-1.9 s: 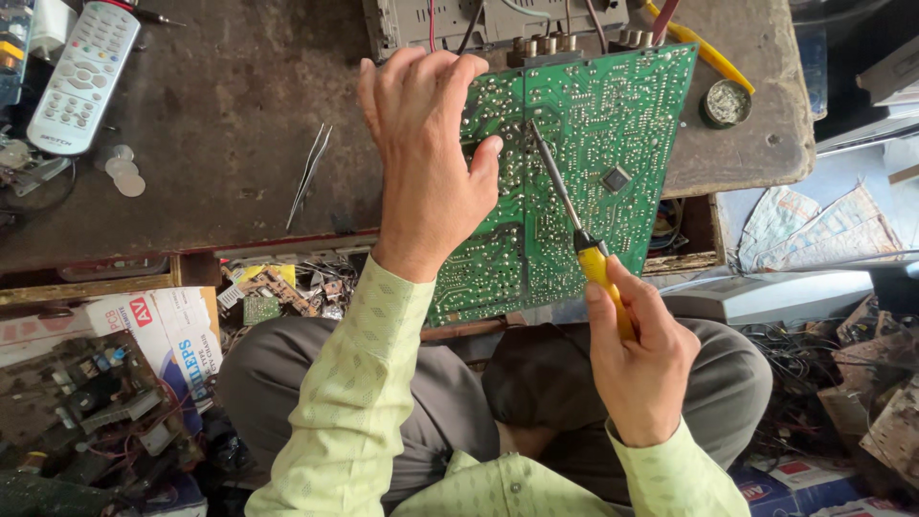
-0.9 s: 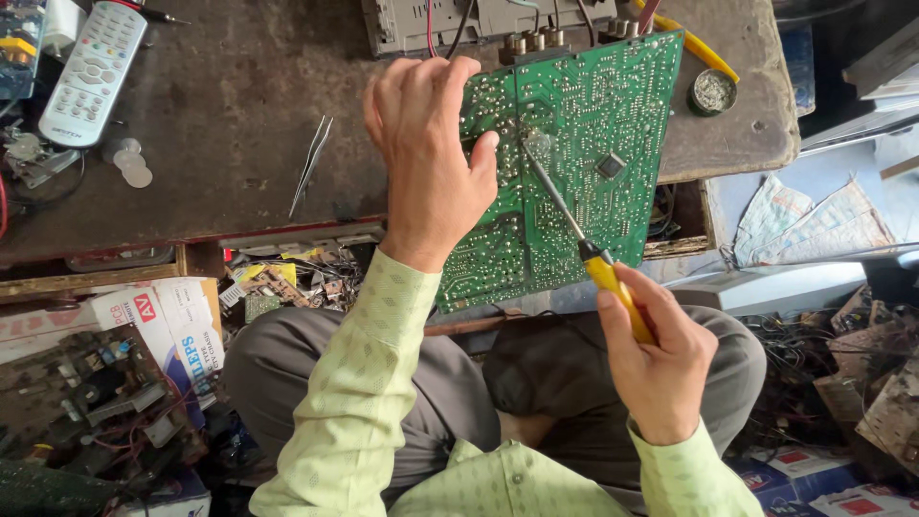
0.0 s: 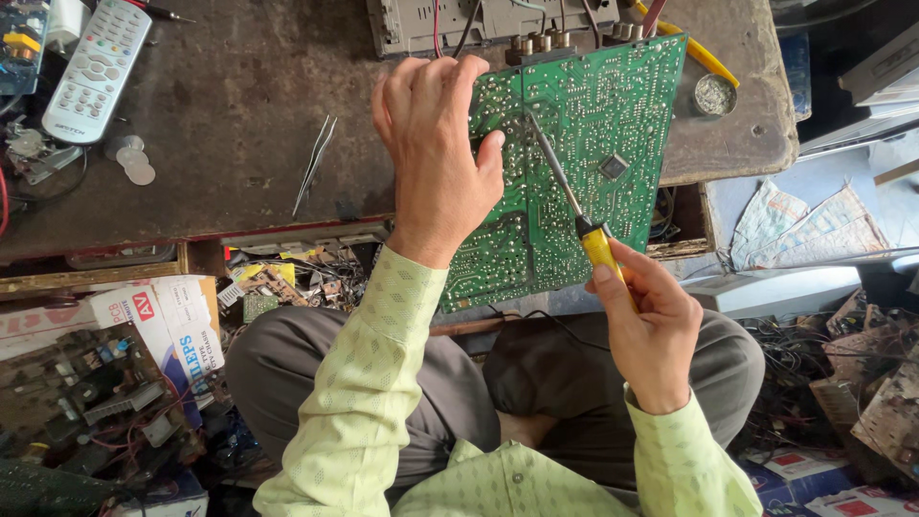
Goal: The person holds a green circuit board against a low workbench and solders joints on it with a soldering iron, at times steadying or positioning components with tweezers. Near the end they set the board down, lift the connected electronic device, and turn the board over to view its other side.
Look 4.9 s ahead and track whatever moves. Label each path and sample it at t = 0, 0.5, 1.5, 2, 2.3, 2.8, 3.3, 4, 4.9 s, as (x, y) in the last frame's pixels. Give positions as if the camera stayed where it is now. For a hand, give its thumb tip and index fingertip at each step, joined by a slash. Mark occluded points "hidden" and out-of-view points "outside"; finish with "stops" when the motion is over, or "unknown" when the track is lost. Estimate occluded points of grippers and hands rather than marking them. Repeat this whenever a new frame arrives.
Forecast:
yellow-handled soldering iron: (590, 234) (588, 231) (577, 231) (575, 233) (708, 247) (781, 176) (755, 196) (612, 224) (604, 229)
right hand: (603, 270)/(611, 241) (600, 267)/(609, 239) (584, 267)/(596, 239) (579, 267)/(594, 242) (706, 268)/(720, 253) (784, 202)/(806, 192) (760, 234)/(786, 215) (628, 261)/(648, 231) (615, 269)/(631, 239)

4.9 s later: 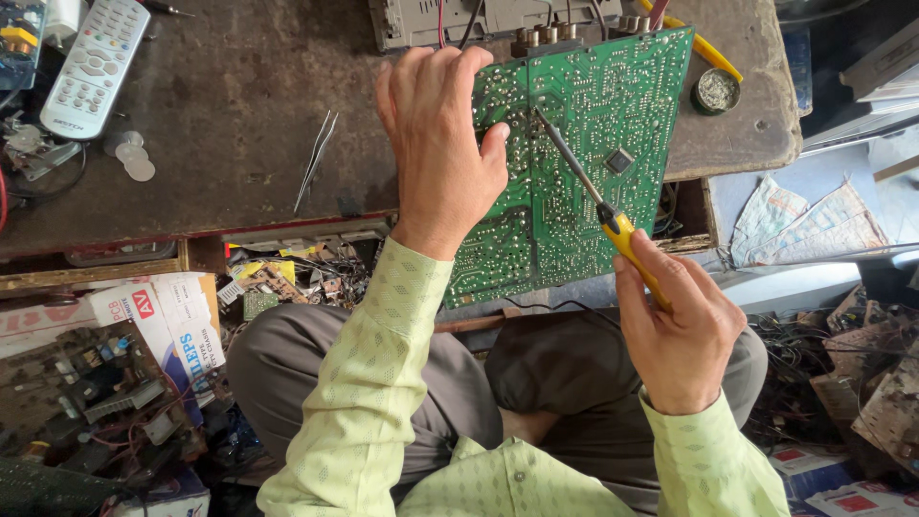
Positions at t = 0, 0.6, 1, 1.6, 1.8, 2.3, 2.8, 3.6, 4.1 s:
yellow-handled soldering iron: (612, 220) (606, 221) (609, 219) (610, 217) (611, 218) (613, 217) (617, 217) (619, 217) (793, 220)
right hand: (623, 260)/(640, 229) (621, 261)/(639, 229) (623, 264)/(639, 232) (622, 259)/(637, 230) (623, 258)/(634, 235) (628, 258)/(641, 229) (634, 258)/(655, 226) (637, 261)/(656, 232) (789, 247)/(810, 235)

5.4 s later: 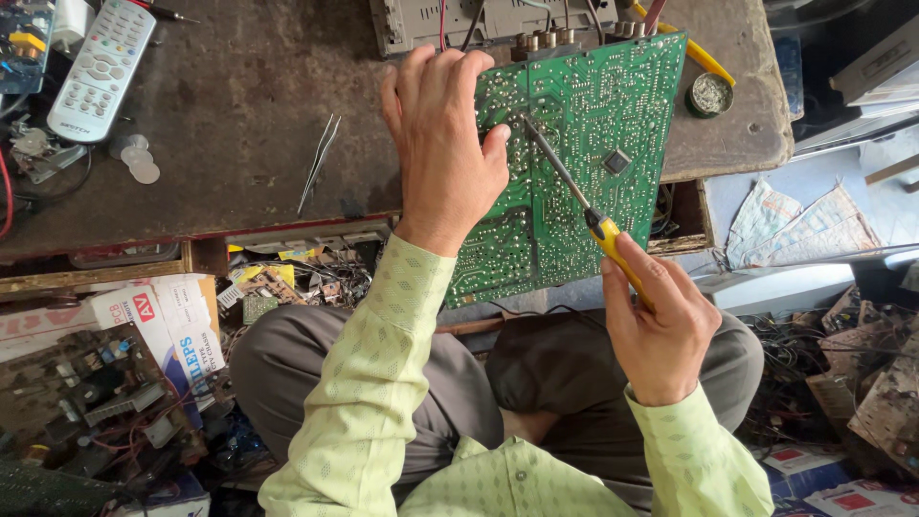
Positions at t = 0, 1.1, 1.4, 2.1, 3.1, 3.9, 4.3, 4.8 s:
yellow-handled soldering iron: (599, 225) (563, 242) stops
right hand: (611, 263)/(627, 233) (563, 284)/(582, 268) stops

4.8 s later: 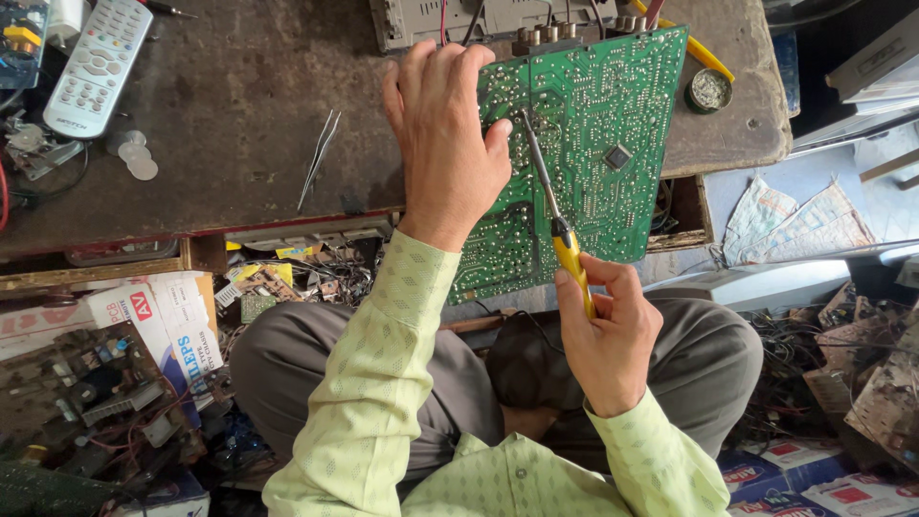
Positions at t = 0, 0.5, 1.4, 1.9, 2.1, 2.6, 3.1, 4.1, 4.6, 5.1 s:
yellow-handled soldering iron: (563, 237) (783, 208) (809, 135) (605, 220) (603, 218) (572, 233) (563, 236) (560, 236) (559, 236) (732, 230)
right hand: (565, 274)/(583, 260) (764, 248)/(789, 246) (805, 164)/(824, 153) (620, 258)/(634, 231) (615, 256)/(629, 229) (575, 271)/(593, 251) (568, 273)/(582, 254) (563, 274)/(579, 253) (562, 275)/(578, 252) (750, 247)/(769, 232)

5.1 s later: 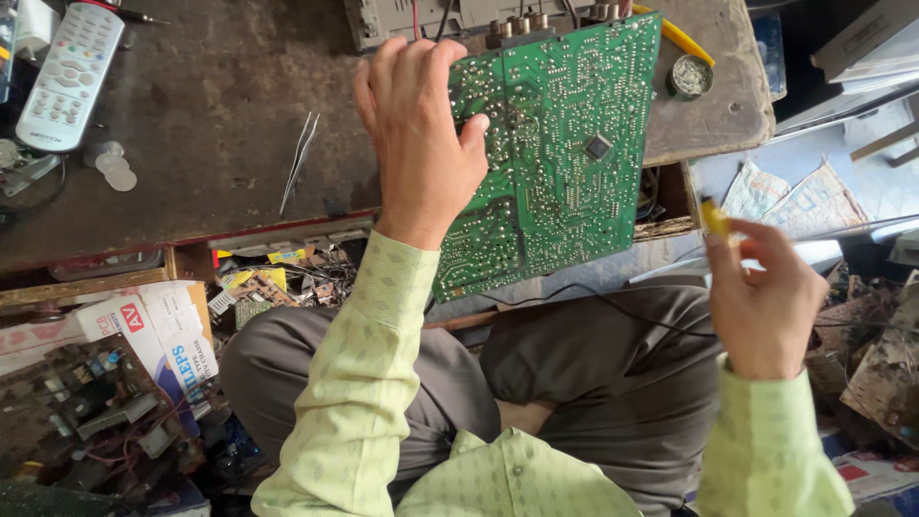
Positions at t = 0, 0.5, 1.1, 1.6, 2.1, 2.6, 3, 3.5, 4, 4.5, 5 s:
yellow-handled soldering iron: (712, 215) (615, 227) (574, 218) (553, 221) (550, 227) (547, 227) (548, 228) (572, 241) (757, 180) (782, 117) (605, 215)
right hand: (730, 232)/(748, 215) (630, 264)/(645, 242) (587, 253)/(602, 231) (560, 262)/(576, 238) (558, 268)/(569, 244) (554, 267)/(568, 242) (554, 267)/(566, 244) (581, 281)/(595, 252) (769, 211)/(787, 199) (786, 162)/(799, 139) (624, 247)/(638, 220)

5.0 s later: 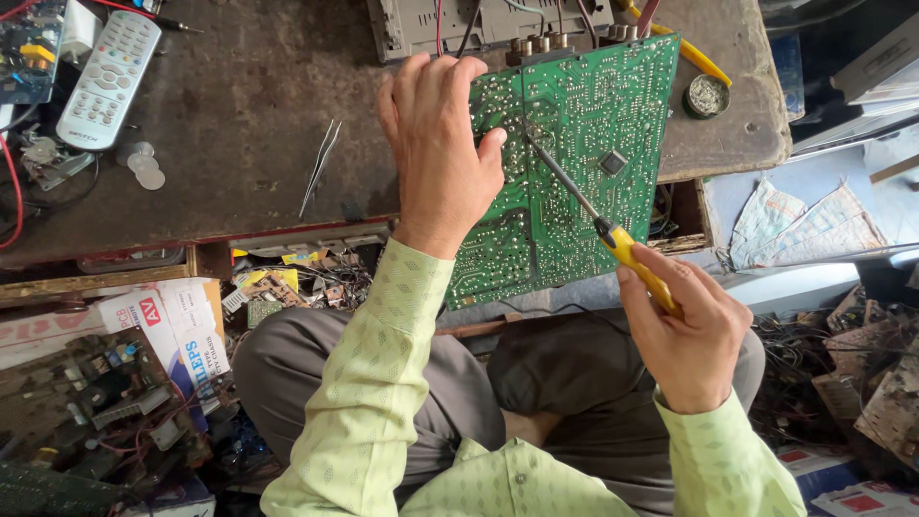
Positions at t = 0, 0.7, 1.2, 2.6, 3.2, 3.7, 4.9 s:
yellow-handled soldering iron: (610, 236) (600, 232) (630, 225) (556, 245) (549, 247) (549, 244) (663, 226)
right hand: (629, 269)/(643, 243) (621, 265)/(619, 241) (648, 264)/(650, 237) (562, 285)/(574, 260) (552, 289)/(565, 268) (551, 287)/(566, 264) (669, 264)/(689, 240)

